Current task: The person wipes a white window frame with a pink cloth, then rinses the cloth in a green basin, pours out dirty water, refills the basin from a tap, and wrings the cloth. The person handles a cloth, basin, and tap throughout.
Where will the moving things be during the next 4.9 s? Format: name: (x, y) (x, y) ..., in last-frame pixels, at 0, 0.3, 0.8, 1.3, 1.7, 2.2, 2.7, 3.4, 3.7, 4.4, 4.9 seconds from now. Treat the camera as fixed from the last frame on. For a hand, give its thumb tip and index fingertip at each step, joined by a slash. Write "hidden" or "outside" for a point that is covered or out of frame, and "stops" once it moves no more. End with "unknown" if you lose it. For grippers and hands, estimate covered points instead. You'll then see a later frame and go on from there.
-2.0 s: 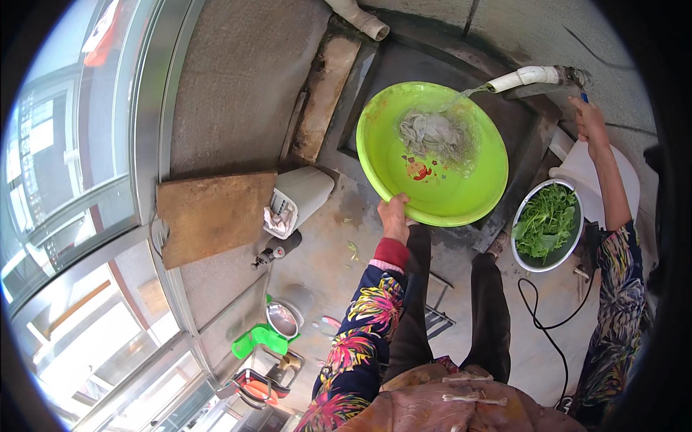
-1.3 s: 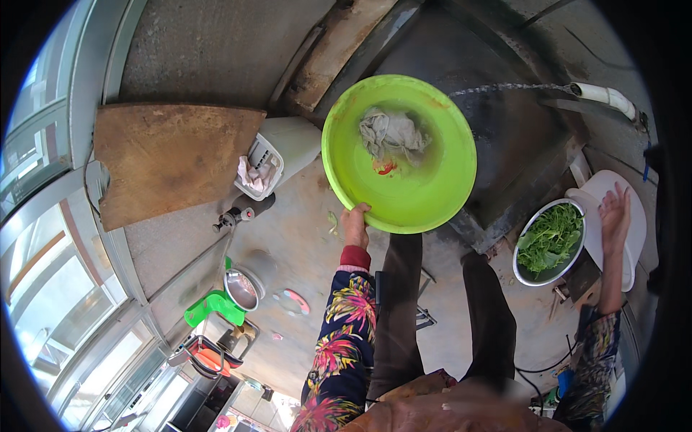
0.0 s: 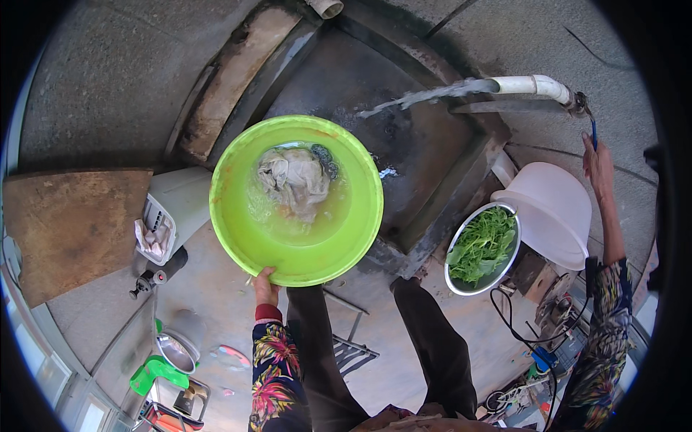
bunch of grey and pink cloths: (293, 180) (295, 177) (296, 175) (288, 199) (295, 185) (308, 192) (307, 183) (290, 182) (290, 169) (294, 176) (297, 184)
right hand: (584, 131)/(586, 152) (580, 134)/(577, 167) (325, 211)/(323, 179) (292, 205)/(300, 197) (311, 206)/(304, 181) (320, 215)/(310, 198) (310, 174)/(314, 165) (304, 201)/(303, 176) (284, 186)/(286, 167) (284, 167)/(285, 154) (289, 193)/(287, 182)

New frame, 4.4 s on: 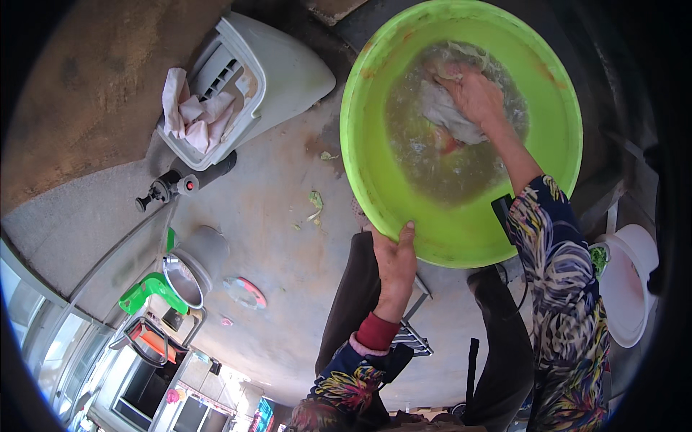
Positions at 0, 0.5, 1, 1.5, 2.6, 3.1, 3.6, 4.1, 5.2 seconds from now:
bunch of grey and pink cloths: (452, 105) (460, 118) (470, 131) (476, 103) (464, 139) (460, 140) (461, 109) (457, 98) (452, 109)
right hand: (446, 87)/(449, 72) (442, 124)/(446, 108) (493, 153)/(505, 123) (498, 126)/(501, 111) (453, 138)/(455, 112) (466, 151)/(481, 121) (476, 136)/(483, 113) (455, 65)/(456, 66) (447, 113)/(453, 91)

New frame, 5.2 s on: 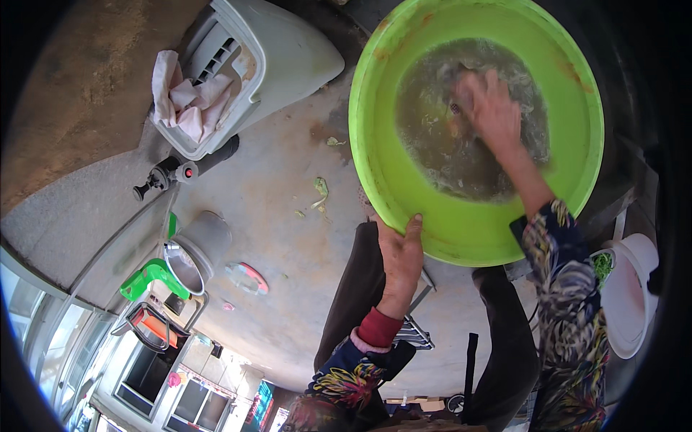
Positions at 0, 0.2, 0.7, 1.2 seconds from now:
bunch of grey and pink cloths: (467, 99) (482, 84) (474, 76) (457, 122)
right hand: (462, 102)/(469, 81) (484, 71)/(486, 70) (461, 62)/(465, 49) (447, 108)/(450, 78)

